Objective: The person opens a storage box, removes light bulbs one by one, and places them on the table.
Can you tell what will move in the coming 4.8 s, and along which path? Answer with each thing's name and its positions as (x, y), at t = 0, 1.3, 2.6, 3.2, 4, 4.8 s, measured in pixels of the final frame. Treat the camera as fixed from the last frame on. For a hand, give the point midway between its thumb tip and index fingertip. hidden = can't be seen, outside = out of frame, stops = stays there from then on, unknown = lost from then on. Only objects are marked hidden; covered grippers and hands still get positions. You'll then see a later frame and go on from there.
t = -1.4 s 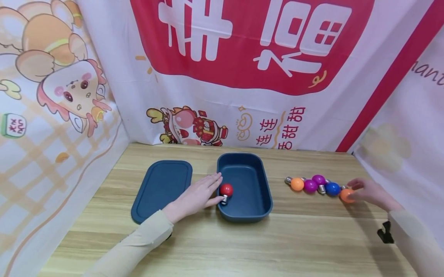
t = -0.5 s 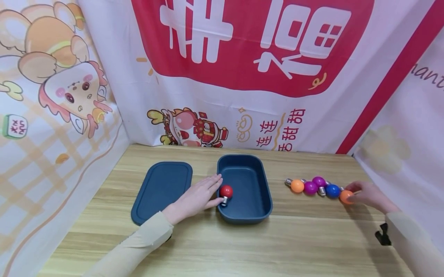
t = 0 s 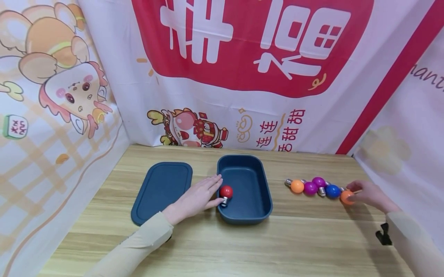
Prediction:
right hand: (342, 193) (342, 193) (341, 192) (342, 191) (344, 190) (340, 183)

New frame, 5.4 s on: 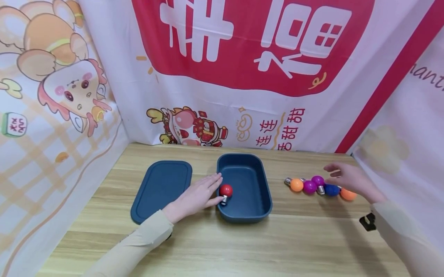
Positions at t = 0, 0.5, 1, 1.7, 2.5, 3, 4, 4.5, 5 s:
red light bulb: (226, 192) (226, 192) (226, 192) (226, 192) (225, 191) (225, 192) (241, 187) (263, 181) (284, 183)
right hand: (320, 176) (294, 178) (273, 179) (242, 186) (226, 188) (222, 190) (238, 186) (260, 181) (281, 183)

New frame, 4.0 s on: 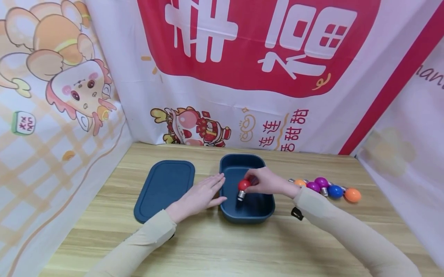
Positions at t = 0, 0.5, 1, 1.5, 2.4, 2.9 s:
red light bulb: (243, 187) (266, 182) (287, 184) (312, 195) (323, 201) (322, 201)
right hand: (241, 186) (263, 182) (284, 183) (308, 195) (320, 200) (320, 200)

